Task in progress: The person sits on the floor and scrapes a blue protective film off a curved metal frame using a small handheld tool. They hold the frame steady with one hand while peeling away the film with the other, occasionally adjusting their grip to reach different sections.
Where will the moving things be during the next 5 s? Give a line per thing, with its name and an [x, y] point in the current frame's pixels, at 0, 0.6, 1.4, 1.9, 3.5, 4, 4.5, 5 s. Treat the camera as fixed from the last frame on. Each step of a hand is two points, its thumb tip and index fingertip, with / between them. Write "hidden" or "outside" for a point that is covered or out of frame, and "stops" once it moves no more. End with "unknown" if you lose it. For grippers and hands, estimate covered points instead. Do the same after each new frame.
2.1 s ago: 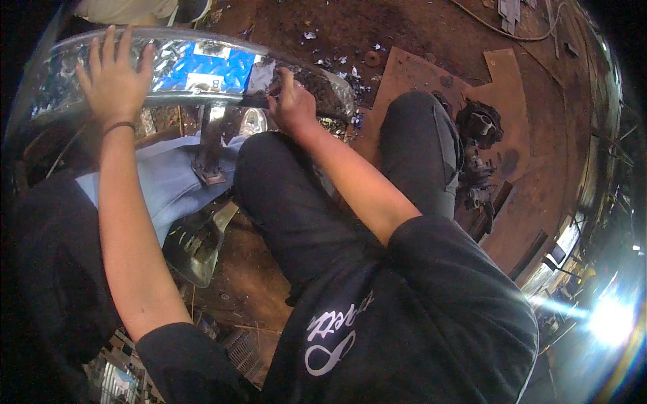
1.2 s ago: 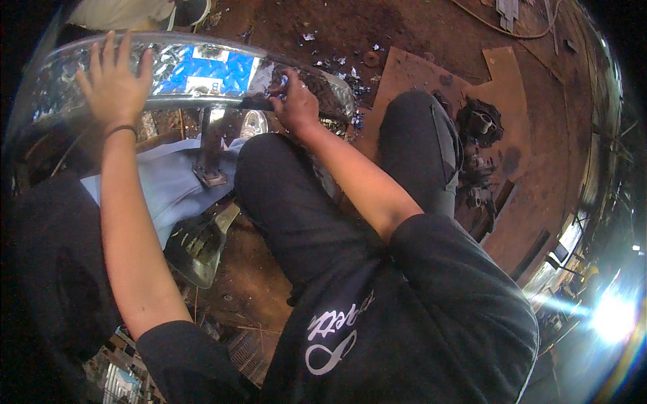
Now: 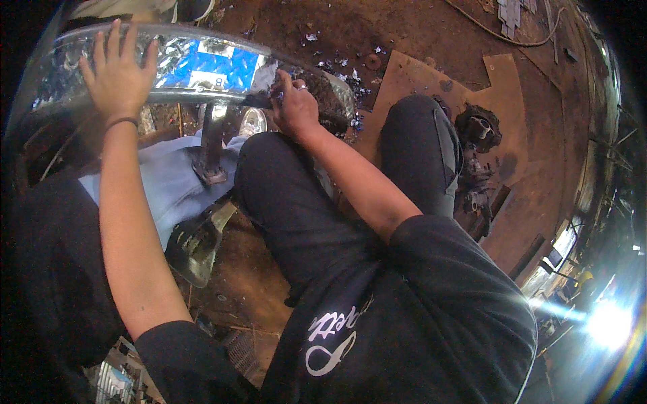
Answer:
small handheld scraping tool: [277, 91] [298, 86] [277, 95] [279, 95] [265, 77] [274, 84] [286, 94] [283, 102]
right hand: [275, 102]/[281, 73] [286, 92]/[304, 68] [269, 107]/[283, 69] [271, 107]/[285, 68] [264, 99]/[272, 61] [264, 93]/[275, 78] [281, 102]/[282, 92] [280, 106]/[282, 97]

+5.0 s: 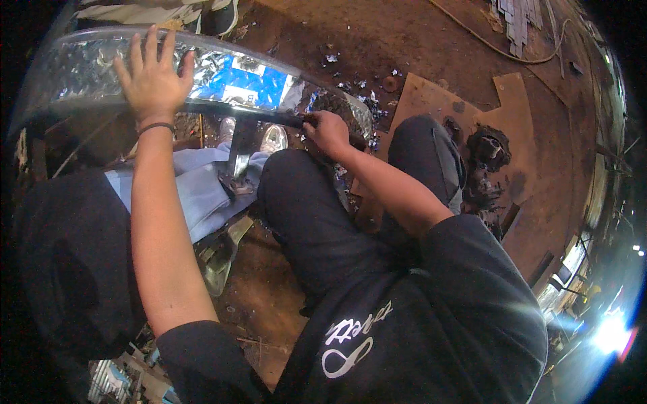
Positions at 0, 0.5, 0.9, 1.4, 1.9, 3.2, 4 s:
right hand: [304, 124]/[307, 116] [313, 126]/[302, 115] [313, 124]/[303, 113] [319, 126]/[308, 111] [314, 129]/[301, 113] [309, 126]/[303, 113] [310, 121]/[308, 112]

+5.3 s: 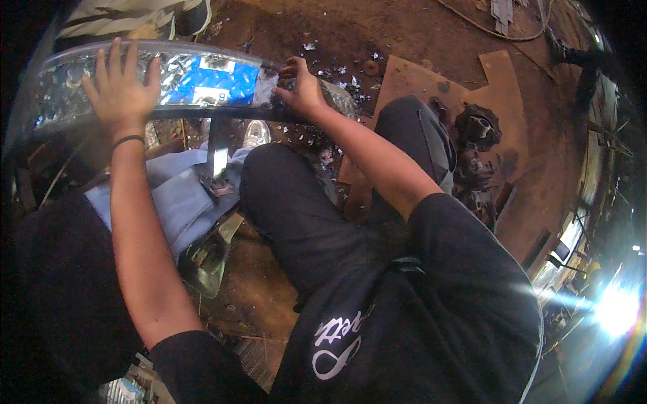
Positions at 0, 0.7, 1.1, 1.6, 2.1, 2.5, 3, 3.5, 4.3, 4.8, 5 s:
small handheld scraping tool: [284, 81] [279, 108] [275, 108] [275, 110] [275, 107] [276, 107] [278, 109] [278, 108] [283, 110] stops
right hand: [276, 90]/[290, 61] [275, 113]/[276, 102] [272, 114]/[276, 102] [272, 113]/[275, 104] [273, 111]/[275, 106] [274, 111]/[276, 104] [275, 114]/[276, 103] [274, 115]/[276, 105] [276, 117]/[280, 110] [285, 108]/[289, 94] [286, 110]/[289, 95]

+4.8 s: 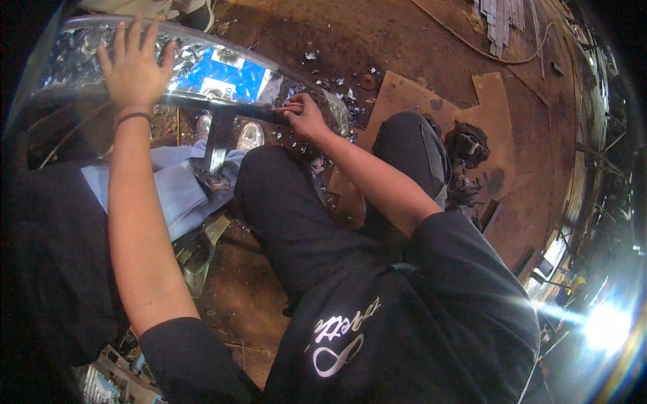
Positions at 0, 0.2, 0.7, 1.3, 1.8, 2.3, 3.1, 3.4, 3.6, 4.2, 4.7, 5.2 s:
small handheld scraping tool: [283, 109] [286, 110] [285, 104] [284, 102] [285, 105] [285, 104] [279, 104] [279, 104] [293, 106] [287, 108] [288, 110] [303, 103]
right hand: [286, 112]/[291, 98] [286, 113]/[290, 100] [288, 108]/[293, 91] [288, 105]/[293, 89] [287, 108]/[290, 92] [281, 111]/[295, 90] [270, 110]/[298, 90] [271, 110]/[293, 92] [283, 111]/[294, 98] [281, 110]/[284, 103] [284, 113]/[285, 105] [296, 101]/[301, 102]

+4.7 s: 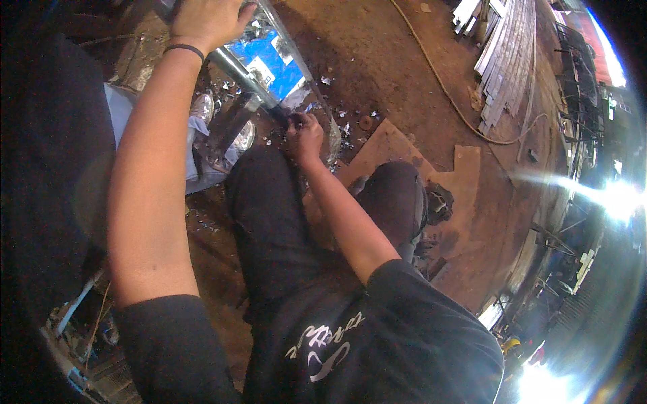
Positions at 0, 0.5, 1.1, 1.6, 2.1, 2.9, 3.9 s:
small handheld scraping tool: [295, 122] [311, 121] [311, 110] [304, 109] [302, 106] [302, 110] [308, 107]
right hand: [291, 124]/[294, 116] [306, 117]/[309, 119] [324, 104]/[317, 102] [305, 108]/[306, 105] [298, 109]/[305, 104] [299, 112]/[303, 108] [299, 109]/[316, 96]

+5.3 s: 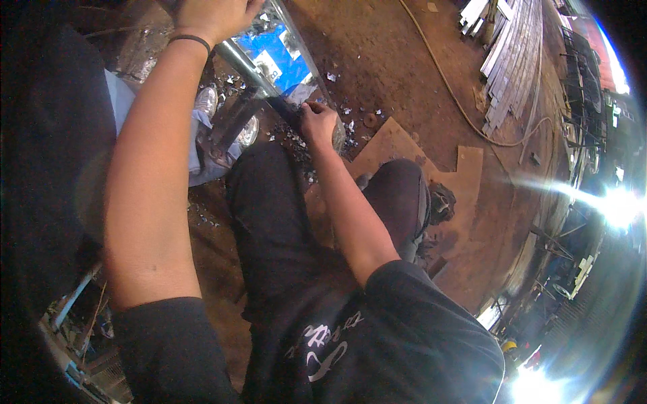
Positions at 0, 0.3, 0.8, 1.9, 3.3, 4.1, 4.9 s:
small handheld scraping tool: [306, 106] [308, 101] [304, 97] [313, 100] [306, 94] [308, 94] [314, 90]
right hand: [305, 104]/[307, 104] [305, 101]/[308, 105] [302, 97]/[305, 107] [311, 98]/[316, 97] [299, 95]/[309, 89] [301, 96]/[310, 87] [310, 92]/[315, 89]

